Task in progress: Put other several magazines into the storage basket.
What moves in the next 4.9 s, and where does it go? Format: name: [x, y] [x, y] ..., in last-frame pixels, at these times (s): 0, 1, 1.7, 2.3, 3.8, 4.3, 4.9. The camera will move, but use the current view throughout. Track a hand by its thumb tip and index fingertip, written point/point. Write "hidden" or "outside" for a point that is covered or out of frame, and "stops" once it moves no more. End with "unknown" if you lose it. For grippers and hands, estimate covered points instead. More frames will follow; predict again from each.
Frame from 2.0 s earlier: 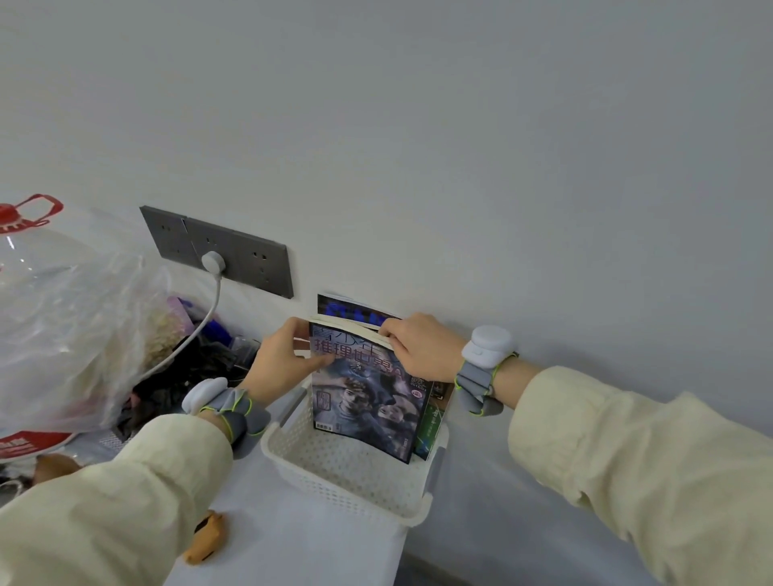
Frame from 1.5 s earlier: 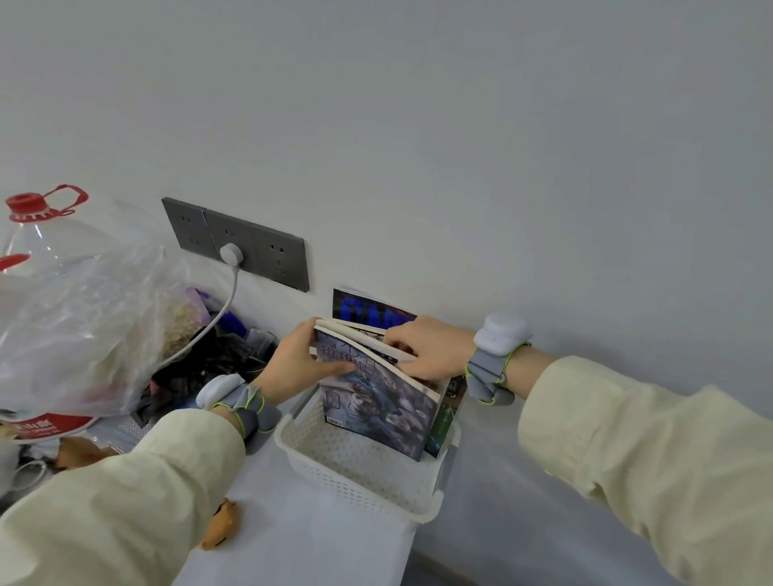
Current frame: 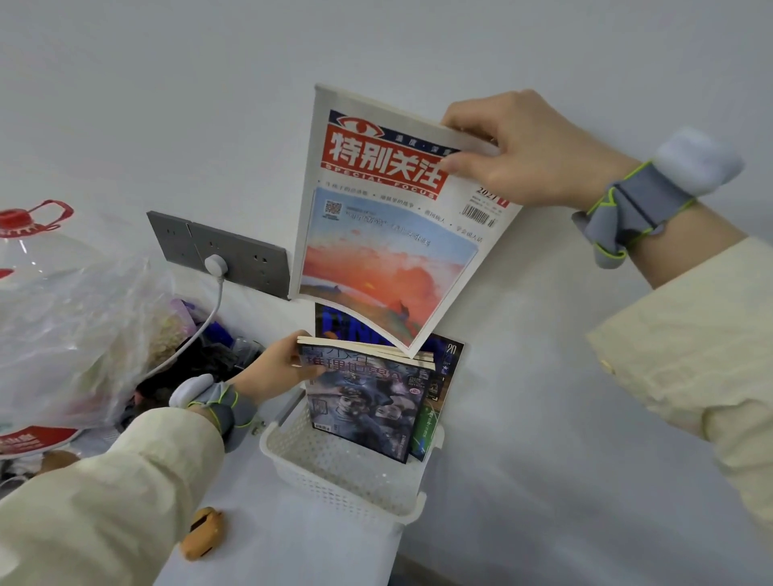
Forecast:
white Special Focus magazine with red title: [393, 217] [366, 328] hidden hidden hidden hidden hidden
dark gray-blue illustrated magazines: [362, 400] [362, 401] [363, 392] [366, 389] [365, 385] [365, 389] [366, 375]
left hand: [322, 369]/[317, 356] [319, 379]/[314, 355] [341, 376]/[325, 348] [342, 372]/[323, 343] [333, 367]/[322, 341] [324, 362]/[324, 355] [305, 389]/[287, 371]
right hand: [439, 153]/[440, 152] [383, 299]/[387, 298] [386, 338]/[383, 342] [412, 389]/[445, 403] [420, 388]/[436, 389] [414, 393]/[425, 411] [405, 420]/[409, 437]

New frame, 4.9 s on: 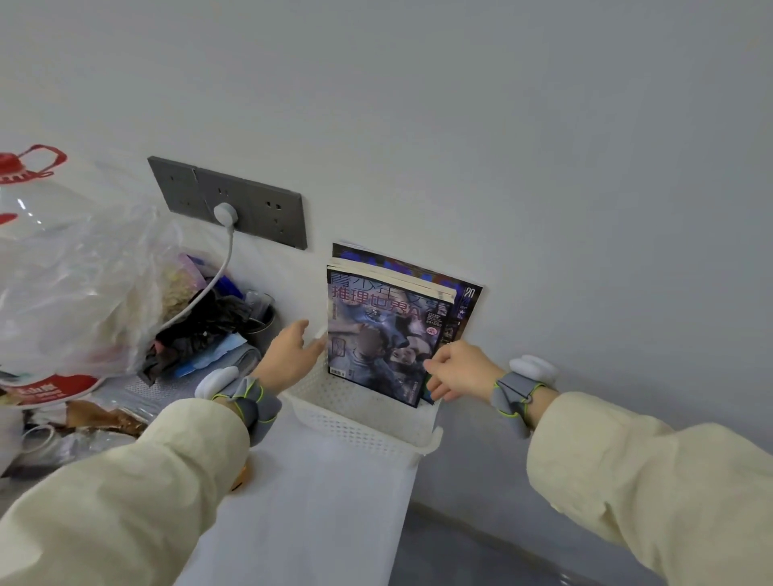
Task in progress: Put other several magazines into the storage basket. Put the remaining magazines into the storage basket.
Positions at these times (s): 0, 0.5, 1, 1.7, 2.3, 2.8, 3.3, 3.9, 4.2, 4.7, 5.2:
left hand: [324, 336]/[304, 320] [266, 480]/[264, 489] outside unknown
right hand: [424, 362]/[428, 376] [359, 425]/[382, 409] outside outside outside outside outside unknown

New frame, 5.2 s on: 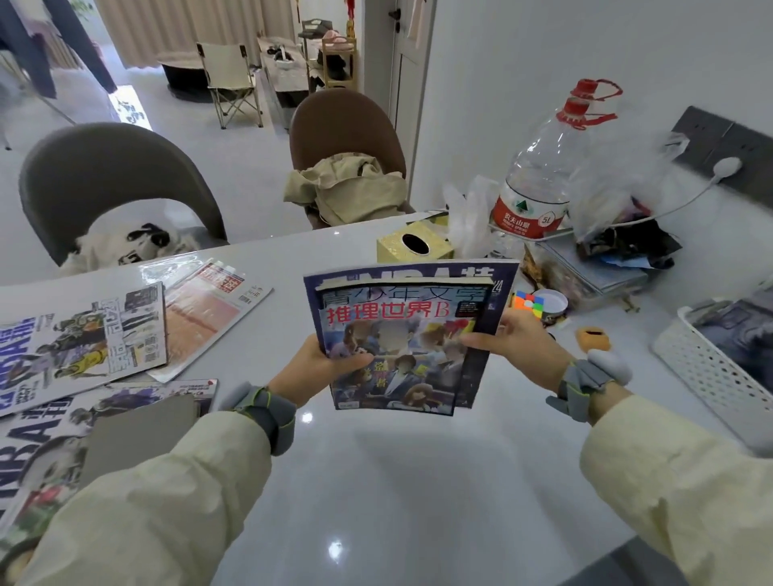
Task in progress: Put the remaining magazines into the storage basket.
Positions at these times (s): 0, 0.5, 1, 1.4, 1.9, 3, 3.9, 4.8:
colorful anime-cover magazine: [399, 347] [393, 367] [392, 371] [414, 384] [546, 419] outside outside outside
purple NBA magazine: [411, 329] [408, 346] [408, 349] [428, 364] [541, 397] outside outside outside
left hand: [371, 354]/[367, 331] [372, 368]/[371, 339] [371, 363]/[369, 340] [390, 368]/[393, 366] [524, 375]/[523, 365] outside outside/[764, 286] [772, 304]/[758, 286]
right hand: [460, 336]/[457, 319] [452, 353]/[450, 330] [441, 374]/[434, 342] [467, 375]/[462, 344] [615, 398]/[605, 358] outside outside outside

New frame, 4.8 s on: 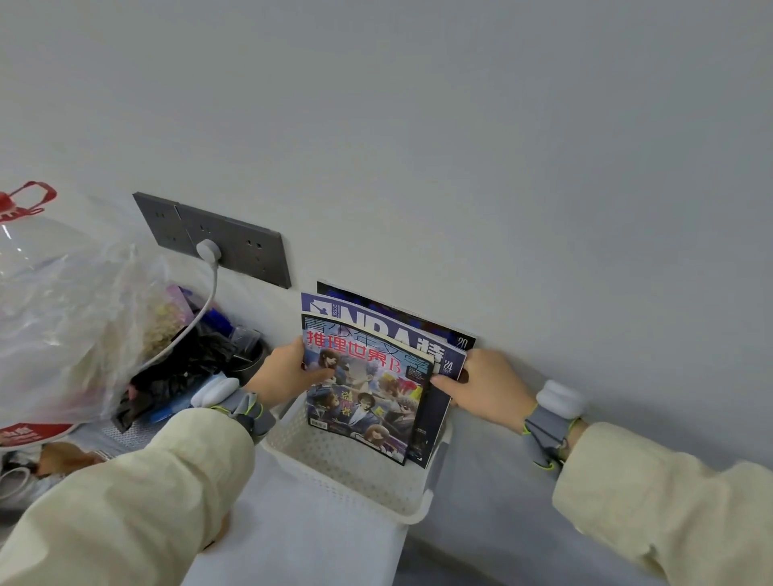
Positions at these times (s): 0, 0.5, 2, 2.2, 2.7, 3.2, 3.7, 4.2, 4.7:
colorful anime-cover magazine: [362, 387] [360, 389] [371, 392] [372, 394] [368, 405] [359, 422] [359, 422] [362, 410] [362, 390]
purple NBA magazine: [380, 369] [379, 371] [456, 124] [465, 128] [462, 178] [400, 300] [388, 343] [375, 352] [385, 366]
left hand: [330, 370]/[319, 349] [335, 361]/[320, 332] [338, 360]/[329, 294] [349, 371]/[345, 314] [355, 387]/[338, 342] [342, 388]/[340, 361] [342, 386]/[340, 360] [347, 387]/[338, 344] [348, 347]/[323, 313]
right hand: [431, 372]/[439, 376] [405, 346]/[419, 338] outside outside [491, 14]/[482, 4] [406, 196]/[407, 185] [406, 272]/[406, 266] [404, 335]/[389, 323] [390, 330]/[369, 312]

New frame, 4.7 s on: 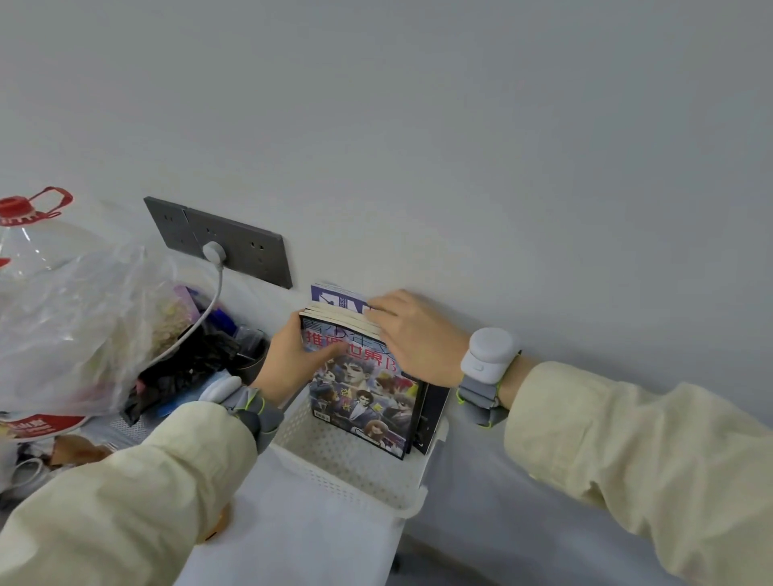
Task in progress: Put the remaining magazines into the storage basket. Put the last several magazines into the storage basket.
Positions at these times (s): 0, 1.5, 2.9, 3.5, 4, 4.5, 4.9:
left hand: [346, 345]/[323, 312] [333, 285]/[331, 317] [300, 357]/[306, 364] outside unknown
right hand: [386, 329]/[367, 311] [409, 415]/[417, 386] [388, 434]/[407, 447] outside outside unknown

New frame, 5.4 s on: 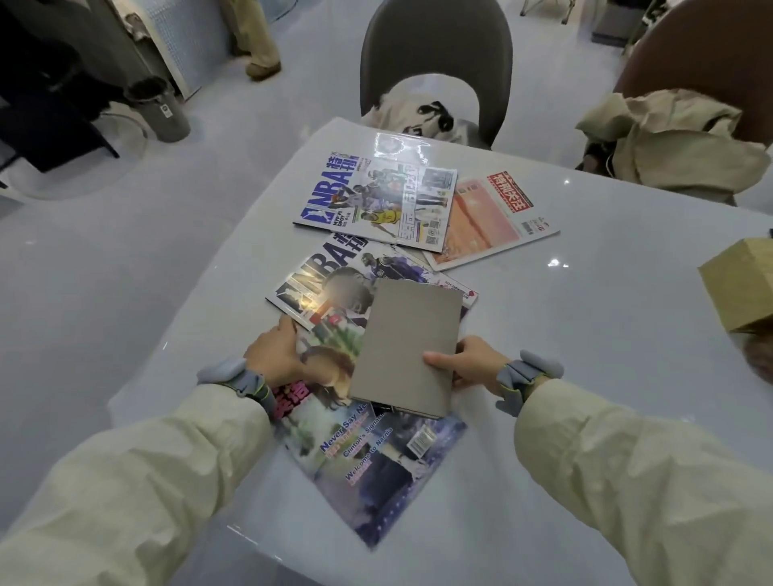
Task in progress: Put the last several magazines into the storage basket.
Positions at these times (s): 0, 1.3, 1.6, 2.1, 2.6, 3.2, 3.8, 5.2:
gray notebook: [407, 346] [539, 357] stops
English magazine with woman on cover: [356, 429] [389, 314] [369, 328] [375, 335] [378, 378] [395, 398] [437, 387] outside
white NBA magazine with player portrait: [356, 292] [356, 292] [356, 306] [363, 318] [372, 359] [389, 356] [429, 326] [762, 538]
left hand: [334, 374]/[294, 336] [300, 278]/[263, 265] [320, 313]/[290, 321] [332, 312]/[330, 309] [331, 335]/[343, 347] [366, 386]/[366, 366] [380, 325]/[387, 306] [713, 505]/[689, 484]
right hand: [421, 355]/[435, 360] [427, 299]/[472, 287] [419, 328]/[450, 295] [407, 336]/[448, 324] [404, 365]/[433, 322] [436, 364]/[434, 352] [487, 331]/[485, 321] outside

